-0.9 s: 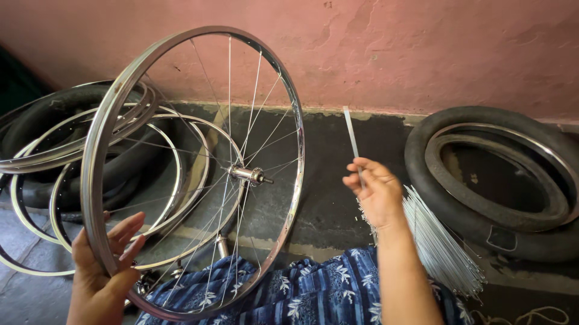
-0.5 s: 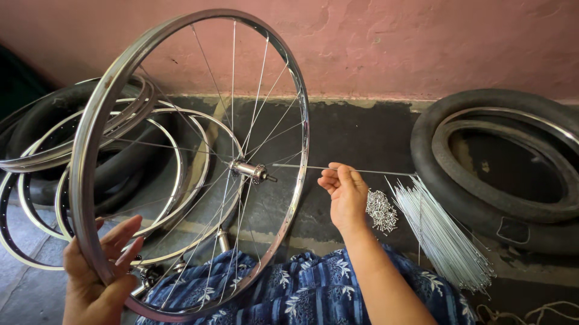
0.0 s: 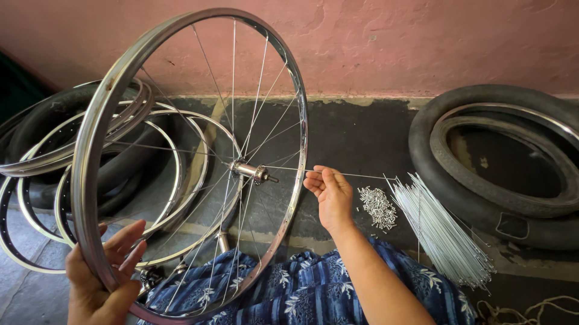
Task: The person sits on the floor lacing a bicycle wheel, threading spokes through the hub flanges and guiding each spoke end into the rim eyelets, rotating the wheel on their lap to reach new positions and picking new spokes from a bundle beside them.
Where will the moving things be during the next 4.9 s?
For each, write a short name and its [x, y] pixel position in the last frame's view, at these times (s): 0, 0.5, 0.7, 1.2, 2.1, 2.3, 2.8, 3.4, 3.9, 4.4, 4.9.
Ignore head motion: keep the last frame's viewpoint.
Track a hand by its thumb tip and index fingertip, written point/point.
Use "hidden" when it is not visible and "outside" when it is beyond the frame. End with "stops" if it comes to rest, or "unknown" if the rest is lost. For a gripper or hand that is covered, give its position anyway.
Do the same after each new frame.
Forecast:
partly laced bicycle wheel: [239, 168] [243, 169] [248, 171] [262, 178] [261, 177] [257, 176] [249, 178] [250, 180] [249, 179] [249, 185] [251, 185]
thin metal spoke: [327, 172] [315, 175] [307, 172] [292, 179] [208, 179] [191, 170] [196, 147] [197, 150] [193, 205] hidden hidden
left hand: [135, 284]/[101, 227] [140, 287]/[105, 230] [159, 297]/[119, 243] [164, 238]/[175, 232] [162, 162]/[169, 158] [142, 147]/[146, 147] [210, 113]/[152, 131] [155, 103]/[171, 100] [131, 218]/[157, 222] [170, 281]/[167, 247] [163, 281]/[161, 243]
right hand: [328, 170]/[318, 169] [317, 174]/[310, 171] [315, 171]/[321, 169] [294, 178]/[296, 178] [285, 192]/[285, 171] [279, 192]/[282, 169] [277, 195]/[274, 171] [277, 196]/[273, 173] [282, 194]/[276, 173] [337, 164]/[334, 150] [352, 205]/[354, 201]

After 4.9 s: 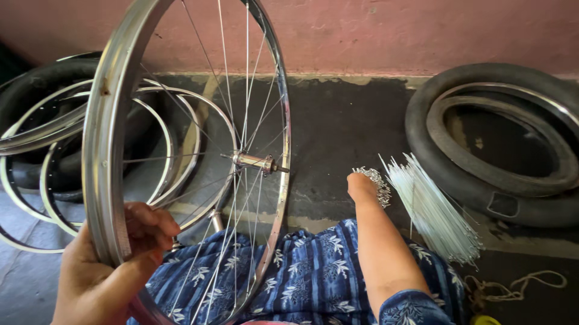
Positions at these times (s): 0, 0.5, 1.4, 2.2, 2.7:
partly laced bicycle wheel: [242, 159] [235, 163] [256, 194] [255, 199] [255, 205]
small metal spoke nipple: hidden [328, 167] hidden [360, 308] [356, 291]
left hand: [153, 255]/[149, 218] [196, 251]/[199, 225] [309, 280]/[309, 265] [318, 275]/[326, 269] [338, 281]/[347, 267]
right hand: [347, 183]/[349, 180] [325, 155]/[323, 154] outside [374, 321]/[374, 311] [356, 301]/[351, 293]

